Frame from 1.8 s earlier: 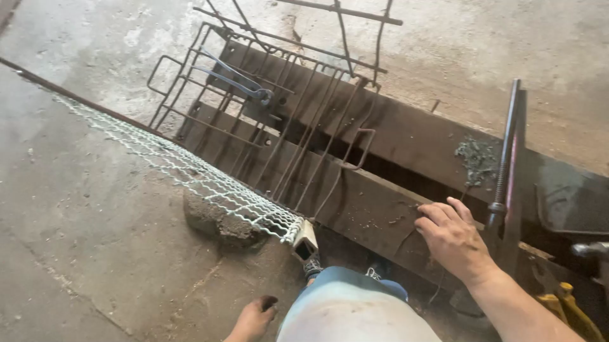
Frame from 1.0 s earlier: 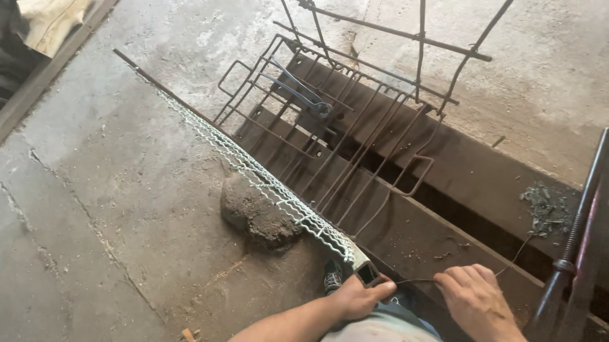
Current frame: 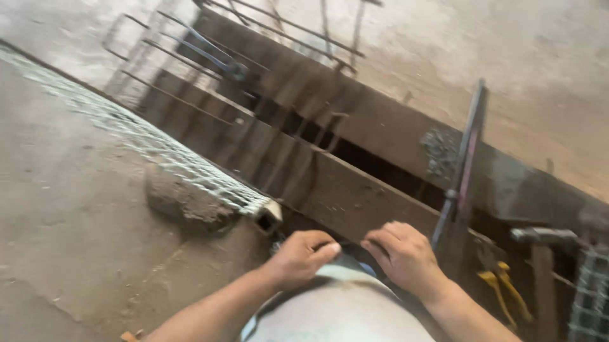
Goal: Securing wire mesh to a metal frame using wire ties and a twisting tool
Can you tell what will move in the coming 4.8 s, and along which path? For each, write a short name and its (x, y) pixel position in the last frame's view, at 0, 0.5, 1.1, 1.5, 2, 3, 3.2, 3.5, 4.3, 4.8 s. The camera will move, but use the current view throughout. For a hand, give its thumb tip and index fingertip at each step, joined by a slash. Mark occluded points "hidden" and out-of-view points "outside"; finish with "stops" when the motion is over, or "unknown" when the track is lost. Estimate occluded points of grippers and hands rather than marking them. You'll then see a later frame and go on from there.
short thin tie wire: (350, 246) (393, 268) (424, 280) (436, 297) (439, 294) (460, 312) (455, 309) (449, 307) (435, 300) (374, 307)
left hand: (338, 246)/(336, 255) (391, 272)/(378, 272) (432, 282)/(420, 285) (437, 299)/(428, 301) (430, 281)/(430, 305) outside/(477, 289) outside/(478, 287) (465, 340)/(484, 306) (429, 311)/(437, 293) (365, 329)/(370, 312)
right hand: (364, 242)/(368, 241) (397, 271)/(398, 274) (428, 274)/(414, 281) (446, 311)/(430, 313) (451, 310)/(437, 316) (464, 327)/(438, 314) (456, 320)/(438, 313) (442, 314)/(429, 311) (440, 307)/(427, 306) (387, 305)/(377, 315)

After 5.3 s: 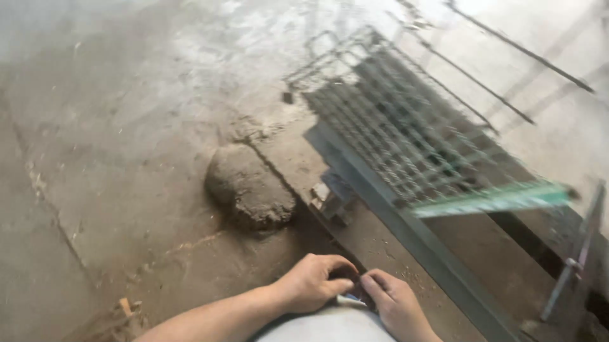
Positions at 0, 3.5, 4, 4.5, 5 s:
short thin tie wire: (359, 280) hidden outside outside outside
right hand: (363, 280)/(363, 293) outside outside outside outside

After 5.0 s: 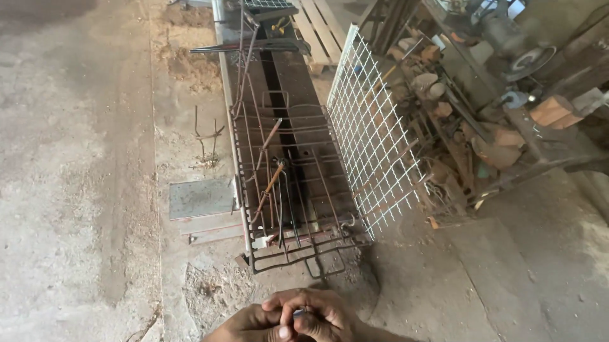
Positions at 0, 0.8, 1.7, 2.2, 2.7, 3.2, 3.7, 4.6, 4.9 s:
short thin tie wire: (297, 314) (288, 331) (274, 333) (276, 333) (275, 337) (276, 328) (285, 335) (349, 265) (329, 267)
left hand: (291, 328)/(306, 329) (287, 336)/outside (269, 340)/outside (273, 331)/outside (272, 338)/outside (270, 333)/outside outside (346, 274)/(344, 273) (329, 272)/(325, 270)
right hand: (297, 320)/(284, 321) (296, 333)/(279, 333) (278, 341)/(278, 335) outside/(276, 327) outside/(277, 334) outside/(281, 319) (295, 333)/(291, 334) (360, 264)/(353, 265) (356, 244)/(354, 243)

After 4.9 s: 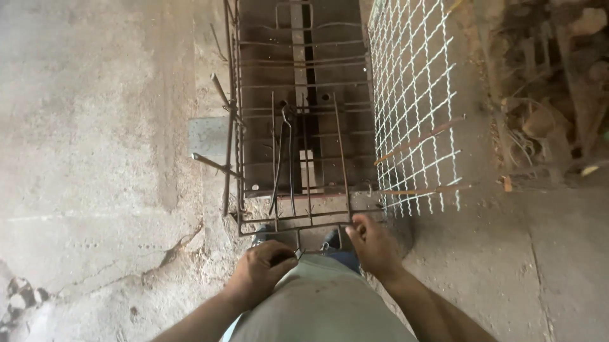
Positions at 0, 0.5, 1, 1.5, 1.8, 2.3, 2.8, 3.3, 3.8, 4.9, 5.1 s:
short thin tie wire: (299, 255) (274, 243) (319, 220) (338, 202) (339, 194) (332, 212) (330, 218) (332, 232) (335, 231) (348, 201) (349, 199)
left hand: (296, 262)/(294, 256) (269, 252)/(271, 248) (315, 226)/(315, 220) (332, 211)/(330, 210) (335, 203)/(331, 205) (322, 221)/(321, 222) (321, 231)/(318, 230) (321, 242)/(320, 242) (324, 237)/(321, 240) (335, 221)/(338, 216) (336, 219)/(340, 215)
right hand: (348, 227)/(351, 221) (346, 214)/(350, 217) (350, 230)/(356, 226) (358, 229)/(360, 224) (355, 222)/(357, 210) (352, 226)/(357, 206) (354, 228)/(358, 208) (356, 240)/(359, 219) (357, 243)/(361, 218) (349, 214)/(358, 193) (353, 213)/(357, 192)

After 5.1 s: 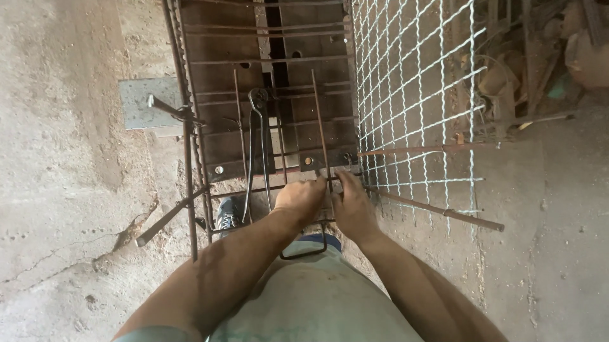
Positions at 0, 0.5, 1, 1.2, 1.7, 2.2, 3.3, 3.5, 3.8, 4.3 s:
left hand: (314, 203)/(318, 198) (314, 198)/(317, 199) (314, 196)/(317, 195) (314, 198)/(317, 197) (319, 195)/(322, 194) (318, 199)/(320, 193) (319, 196)/(321, 192) (318, 199)/(316, 193) (316, 201)/(317, 195) (321, 186)/(317, 186)
right hand: (333, 196)/(336, 173) (329, 197)/(331, 174) (326, 196)/(329, 172) (327, 194)/(328, 173) (329, 191)/(327, 173) (327, 194)/(326, 175) (321, 185)/(325, 176) (321, 186)/(325, 174) (319, 184)/(323, 173) (325, 182)/(325, 174)

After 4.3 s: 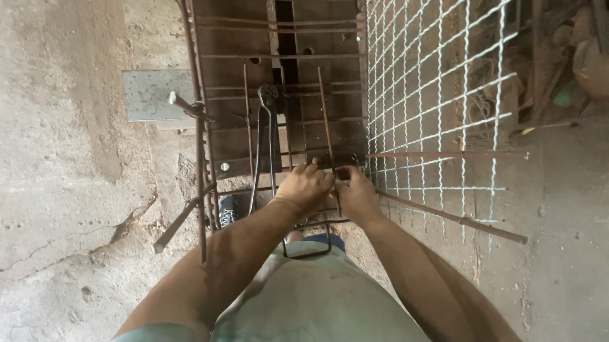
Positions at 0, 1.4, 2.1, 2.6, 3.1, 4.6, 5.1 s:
left hand: (329, 186)/(325, 186) (332, 188)/(324, 190) (337, 176)/(328, 179) (334, 177)/(327, 177) (331, 178)/(326, 180) (335, 177)/(328, 178) (336, 177)/(329, 180)

